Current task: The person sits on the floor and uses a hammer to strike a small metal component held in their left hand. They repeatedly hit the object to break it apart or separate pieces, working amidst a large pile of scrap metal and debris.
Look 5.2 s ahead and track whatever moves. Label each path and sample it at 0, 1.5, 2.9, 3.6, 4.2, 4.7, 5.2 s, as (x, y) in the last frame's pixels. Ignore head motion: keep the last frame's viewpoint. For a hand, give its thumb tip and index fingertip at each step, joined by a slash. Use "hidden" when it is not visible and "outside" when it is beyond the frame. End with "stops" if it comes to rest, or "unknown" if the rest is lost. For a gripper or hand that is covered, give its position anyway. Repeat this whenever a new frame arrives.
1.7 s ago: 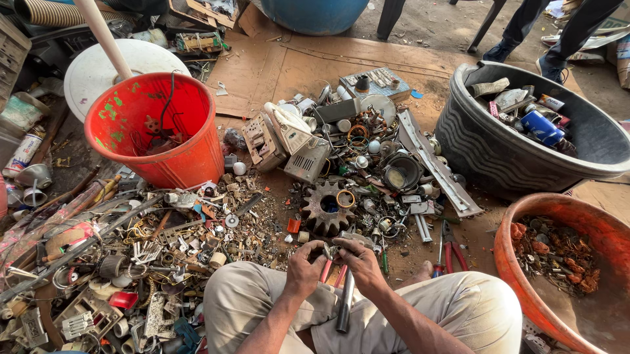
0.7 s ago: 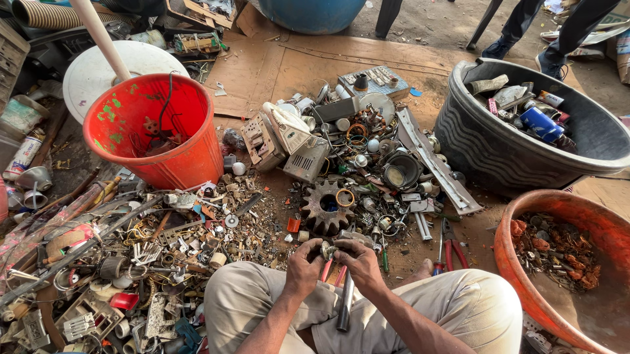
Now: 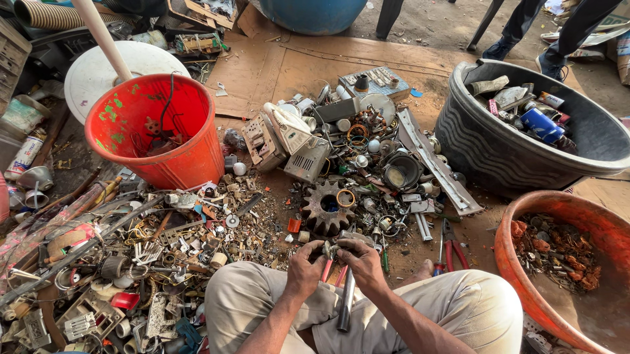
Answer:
left hand: (328, 255)/(323, 244) (341, 267)/(330, 242) (318, 245)/(328, 241) (323, 257)/(329, 249) (335, 268)/(327, 247) stops
right hand: (340, 251)/(337, 243) (343, 252)/(336, 250) (335, 260)/(333, 251) (339, 255)/(335, 249) (341, 253)/(335, 254) (342, 252)/(335, 257) (342, 254)/(335, 248)

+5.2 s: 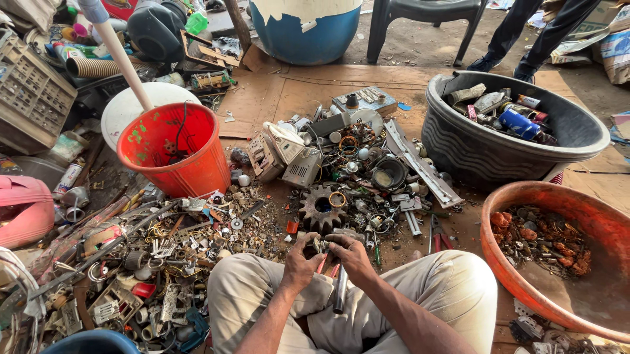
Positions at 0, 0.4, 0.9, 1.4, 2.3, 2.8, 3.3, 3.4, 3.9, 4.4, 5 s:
small round metal component: (321, 245) (321, 245) (311, 216) (310, 215) (311, 217) (305, 221) (311, 223) (312, 221) (309, 218) stops
left hand: (325, 256)/(317, 235) (324, 254)/(318, 235) (316, 224)/(308, 207) (318, 221)/(309, 205) (314, 224)/(309, 210) (306, 211)/(310, 215) (306, 223)/(309, 224) (308, 221)/(309, 221) (311, 221)/(301, 210) (320, 223)/(307, 209) (317, 222)/(306, 209)
right hand: (330, 243)/(325, 239) (331, 244)/(325, 237) (334, 235)/(332, 230) (328, 241)/(327, 237) (337, 254)/(337, 248) (324, 255)/(326, 251) (319, 255)/(321, 252) (319, 257)/(321, 254) (322, 248)/(324, 247) stops

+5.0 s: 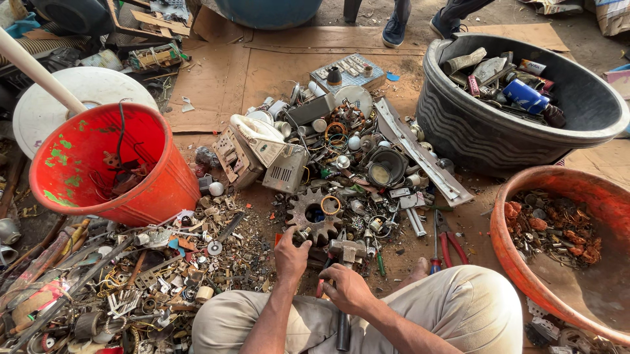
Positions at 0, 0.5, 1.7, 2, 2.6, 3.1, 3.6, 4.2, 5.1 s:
flat rusty metal chisel: hidden hidden hidden hidden hidden hidden (318, 255) (287, 258) (304, 218)
left hand: (310, 242)/(295, 226) (310, 245)/(294, 227) (308, 243)/(296, 235) (305, 243)/(296, 234) (305, 244)/(294, 232) (302, 259)/(300, 259) (315, 256)/(312, 261) (285, 255)/(282, 258) (306, 223)/(311, 219)
right hand: (323, 286)/(322, 277) (323, 286)/(322, 277) (323, 271)/(323, 262) (311, 235)/(310, 228) (312, 232)/(306, 225) (355, 269)/(356, 262) (349, 276)/(349, 265) (352, 275)/(347, 261) (343, 281)/(343, 268)

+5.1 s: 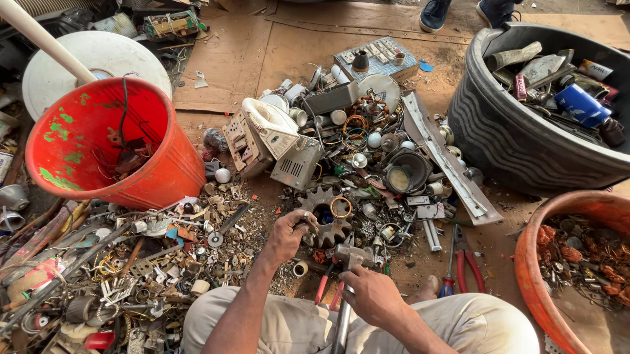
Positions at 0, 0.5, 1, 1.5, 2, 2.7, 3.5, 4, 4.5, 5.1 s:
steel hammer with dark grip: (348, 297) (348, 296) (348, 293) (347, 298) (347, 298) (347, 298) (347, 298) (347, 298) (344, 294) (350, 275)
right hand: (342, 294)/(344, 279) (343, 296)/(345, 280) (340, 296)/(342, 280) (313, 249)/(324, 231) (306, 245)/(317, 235) (308, 244)/(319, 233) (311, 245)/(319, 231) (319, 245)/(325, 231) (342, 271)/(344, 279) (347, 269)/(346, 273)

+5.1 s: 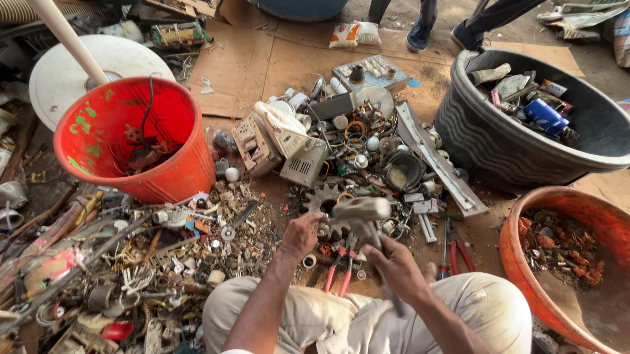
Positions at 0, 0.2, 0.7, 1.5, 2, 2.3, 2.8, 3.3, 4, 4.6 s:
steel hammer with dark grip: (375, 246) (361, 237) (361, 214) (375, 210) (380, 215) (362, 216) (360, 225) (360, 221) (404, 212) (440, 243)
right hand: (367, 246)/(364, 252) (362, 249)/(364, 245) (361, 229)/(366, 230) (372, 226)/(372, 231) (372, 229)/(379, 232) (364, 232)/(371, 233) (365, 242)/(374, 240) (364, 235)/(371, 237) (392, 231)/(397, 233) (376, 241)/(375, 232)

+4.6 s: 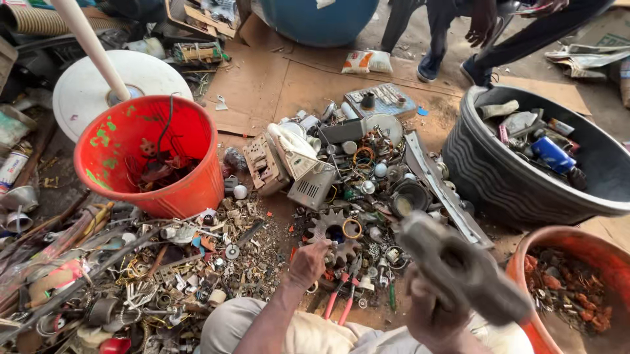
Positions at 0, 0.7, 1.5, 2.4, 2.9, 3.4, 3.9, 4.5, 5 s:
steel hammer with dark grip: (453, 285) (362, 255) (419, 255) (370, 259) (369, 267) (371, 267) (364, 274) (391, 286) (369, 302)
flat rusty metal chisel: (327, 245) (327, 246) (327, 246) hidden hidden hidden (324, 252) (289, 227) hidden
left hand: (322, 248)/(328, 243) (324, 247)/(325, 244) (321, 252)/(331, 245) (320, 249)/(327, 244) (320, 259)/(326, 257) (322, 263)/(332, 258) (325, 252)/(328, 248) (294, 232)/(299, 231) (325, 245)/(325, 236)
right hand: (385, 274)/(385, 264) (361, 269)/(369, 274) (402, 275)/(405, 260) (367, 284)/(381, 279) (371, 271)/(381, 272) (368, 282)/(381, 284) (370, 293)/(381, 297) (381, 280)/(386, 291) (359, 298)/(364, 305)

